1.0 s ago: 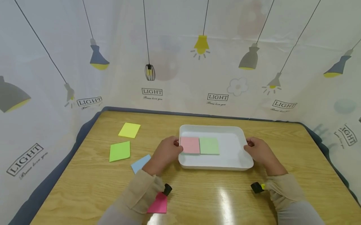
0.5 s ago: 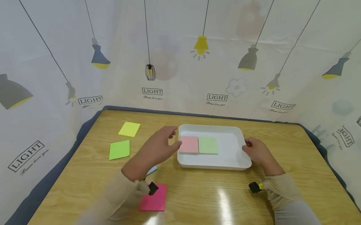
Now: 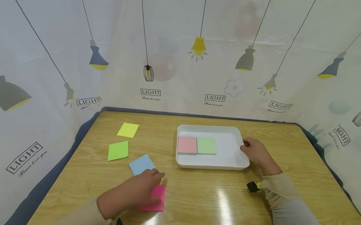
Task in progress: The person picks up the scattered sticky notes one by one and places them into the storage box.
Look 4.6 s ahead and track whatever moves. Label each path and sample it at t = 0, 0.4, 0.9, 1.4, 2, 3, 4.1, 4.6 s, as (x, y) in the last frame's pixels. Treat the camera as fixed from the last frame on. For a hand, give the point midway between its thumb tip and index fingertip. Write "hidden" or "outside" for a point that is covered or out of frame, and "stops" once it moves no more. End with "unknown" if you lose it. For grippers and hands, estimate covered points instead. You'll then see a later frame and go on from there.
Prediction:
hot pink sticky note pad: (153, 198) (153, 198) (154, 199) (157, 197) (172, 182) (209, 140) (207, 144) (209, 145)
left hand: (165, 182) (155, 194) (154, 197) (159, 193) (174, 172) (203, 136) (196, 144) (204, 148)

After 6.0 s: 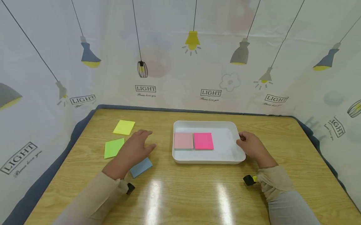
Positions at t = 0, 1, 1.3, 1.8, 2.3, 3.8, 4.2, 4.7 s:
light blue sticky note pad: (140, 166) (141, 163) (141, 164) (142, 162) (148, 157) (218, 134) (223, 136) (225, 138)
left hand: (156, 138) (145, 161) (146, 160) (147, 153) (154, 150) (210, 132) (216, 134) (214, 137)

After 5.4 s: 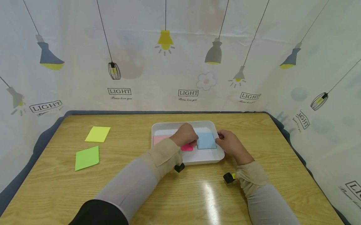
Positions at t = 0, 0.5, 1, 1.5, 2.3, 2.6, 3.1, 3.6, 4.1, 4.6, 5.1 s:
left hand: (194, 140) (195, 139) (189, 129) (163, 125) (108, 132) (98, 145) (94, 155) (94, 156) (95, 158) (94, 152) (99, 150)

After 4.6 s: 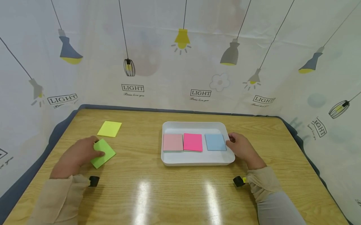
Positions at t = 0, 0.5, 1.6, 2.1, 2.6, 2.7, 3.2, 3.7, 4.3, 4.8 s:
lime green sticky note pad: (102, 154) (107, 152) (182, 135) (200, 131) (212, 137) (214, 137) (216, 140) stops
left hand: (106, 146) (111, 146) (178, 129) (195, 128) (205, 133) (207, 134) (207, 138) (206, 142) (206, 142) (203, 133)

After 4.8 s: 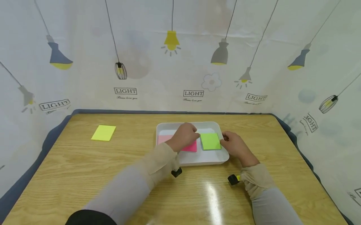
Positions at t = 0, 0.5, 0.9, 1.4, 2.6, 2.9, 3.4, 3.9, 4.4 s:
yellow sticky note pad: (104, 133) (104, 133) (104, 133) (104, 133) (104, 139) (104, 141) (116, 138) (138, 125) (166, 125)
left hand: (197, 133) (166, 117) (135, 117) (112, 125) (111, 134) (111, 135) (123, 131) (142, 119) (165, 120)

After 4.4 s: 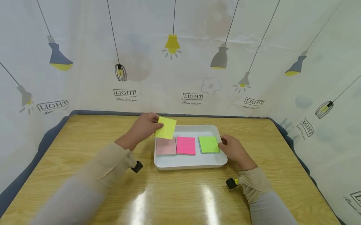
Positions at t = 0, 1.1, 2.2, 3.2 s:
yellow sticky note pad: (166, 128) (203, 141) (208, 143) (210, 144)
left hand: (164, 122) (197, 136) (199, 140) (196, 139)

